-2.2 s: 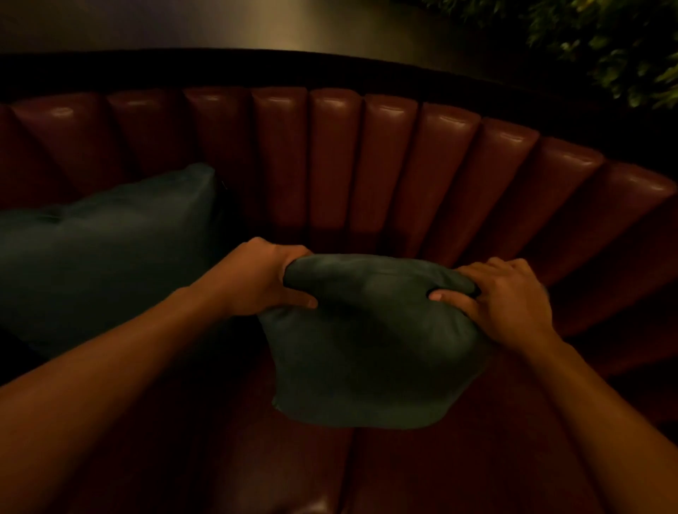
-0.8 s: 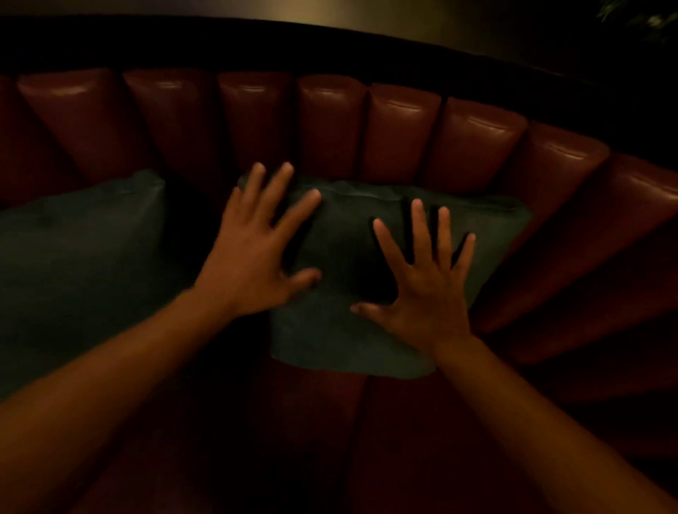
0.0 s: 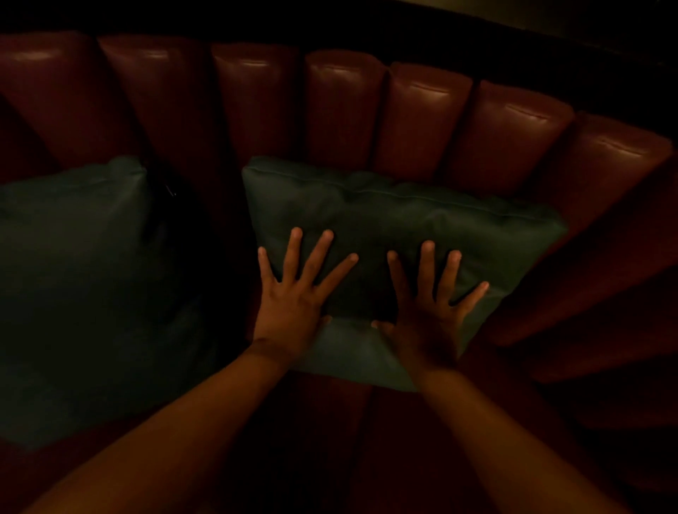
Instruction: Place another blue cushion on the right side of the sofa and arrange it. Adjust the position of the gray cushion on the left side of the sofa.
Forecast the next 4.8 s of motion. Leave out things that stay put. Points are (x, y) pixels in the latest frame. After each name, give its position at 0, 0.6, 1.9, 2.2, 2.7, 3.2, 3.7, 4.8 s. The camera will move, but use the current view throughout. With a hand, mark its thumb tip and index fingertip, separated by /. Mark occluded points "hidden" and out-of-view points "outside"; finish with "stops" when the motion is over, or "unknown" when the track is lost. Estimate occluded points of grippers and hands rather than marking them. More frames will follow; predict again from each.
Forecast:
teal blue cushion: (381, 265) (381, 264) (364, 278) stops
left hand: (330, 319)/(350, 249) (347, 337)/(288, 296) outside unknown
right hand: (377, 328)/(398, 251) (393, 354)/(388, 303) outside unknown

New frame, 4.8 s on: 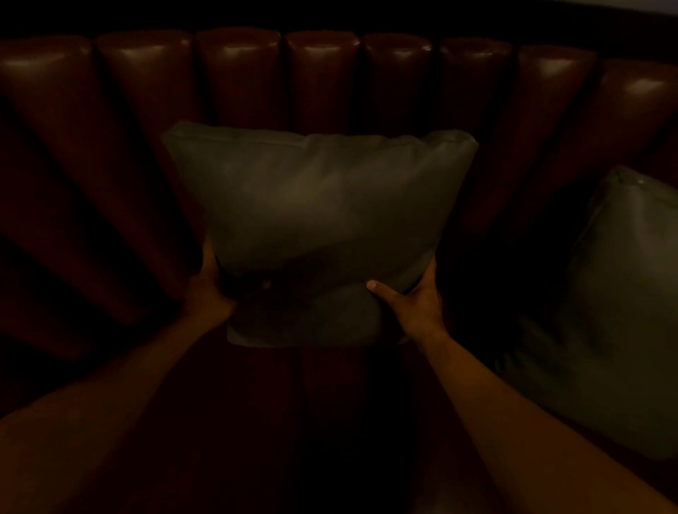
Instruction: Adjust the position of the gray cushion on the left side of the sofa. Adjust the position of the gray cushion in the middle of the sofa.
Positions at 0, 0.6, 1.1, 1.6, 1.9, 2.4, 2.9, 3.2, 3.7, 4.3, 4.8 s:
gray cushion: (321, 233) (314, 238) (293, 238) (273, 240) (272, 231) stops
gray cushion with creased top: (609, 313) (609, 313) (609, 313) (609, 313) (609, 313) (609, 313) (609, 313) (629, 315) (624, 314) (569, 281) (562, 278)
left hand: (270, 281)/(224, 220) (265, 294)/(209, 236) (252, 289)/(200, 249) (235, 288)/(173, 243) (262, 299)/(194, 255) (577, 313)/(552, 233) outside/(653, 186) outside/(567, 210) (625, 333)/(560, 254) (544, 321)/(506, 271) (530, 321)/(501, 275)
right hand: (368, 285)/(420, 242) (371, 283)/(422, 234) (353, 272)/(402, 219) (337, 277)/(385, 229) (370, 272)/(429, 230) (623, 298)/(640, 267) outside outside outside outside (665, 359)/outside

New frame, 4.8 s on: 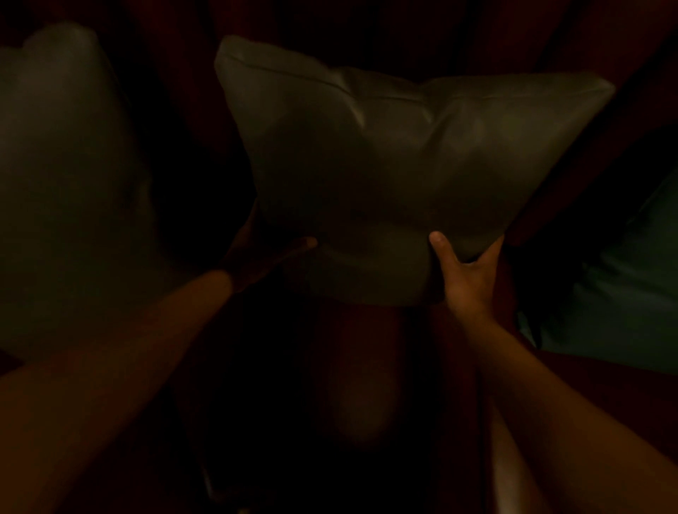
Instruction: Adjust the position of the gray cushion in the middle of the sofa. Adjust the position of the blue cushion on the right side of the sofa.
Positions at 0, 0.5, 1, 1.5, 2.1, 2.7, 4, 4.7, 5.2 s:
teal blue cushion: (625, 281) (625, 281) (625, 281) (625, 281) (625, 281) (625, 281) outside outside (601, 236)
gray cushion with creased top: (387, 180) (384, 186) (377, 187) (366, 186) (368, 178) (356, 186) (606, 218) stops
left hand: (313, 233)/(289, 194) (317, 235)/(296, 202) (297, 233)/(285, 213) (284, 232)/(277, 235) (335, 249)/(346, 153) (319, 260)/(341, 158) outside/(641, 193) outside/(626, 209) (588, 277)/(556, 209)
right hand: (432, 237)/(485, 214) (429, 232)/(477, 210) (422, 230)/(467, 213) (402, 224)/(455, 203) (353, 226)/(399, 130) (381, 252)/(388, 154) outside outside outside

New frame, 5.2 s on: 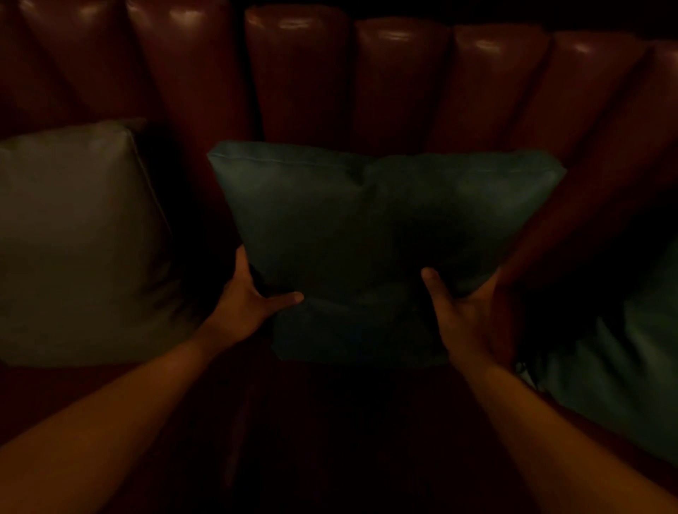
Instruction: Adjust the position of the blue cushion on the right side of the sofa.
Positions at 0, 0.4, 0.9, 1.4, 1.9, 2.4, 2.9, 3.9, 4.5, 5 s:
teal blue cushion: (625, 355) (625, 355) (625, 355) (625, 355) (625, 355) (625, 355) (625, 355) outside outside outside
teal blue cushion: (376, 252) (368, 248) (365, 256) (343, 252) (323, 243) stops
left hand: (299, 300)/(261, 238) (291, 296)/(260, 247) (305, 298)/(254, 226) (333, 312)/(335, 224) (419, 341)/(448, 257) (595, 328)/(630, 239) outside outside/(669, 278) (666, 322)/(601, 258) outside
right hand: (431, 271)/(503, 252) (428, 271)/(498, 250) (378, 282)/(465, 224) (340, 293)/(365, 217) (429, 292)/(471, 234) (675, 332)/outside outside outside outside outside

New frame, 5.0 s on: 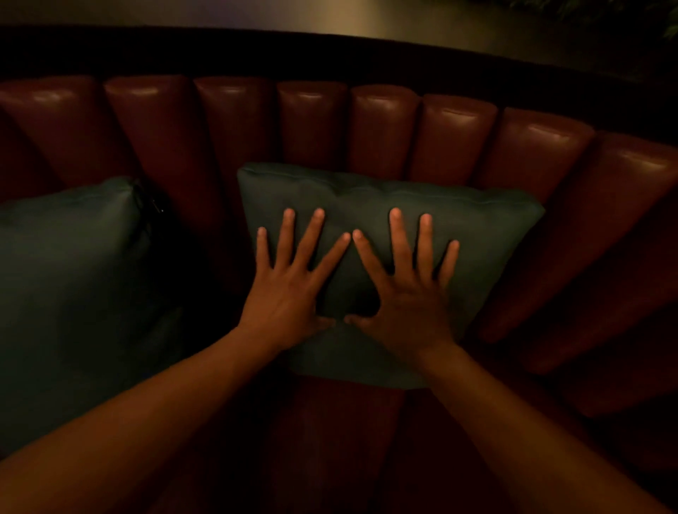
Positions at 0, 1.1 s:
left hand: (338, 326)/(342, 233) (332, 285)/(323, 181)
right hand: (348, 320)/(362, 229) (372, 291)/(409, 199)

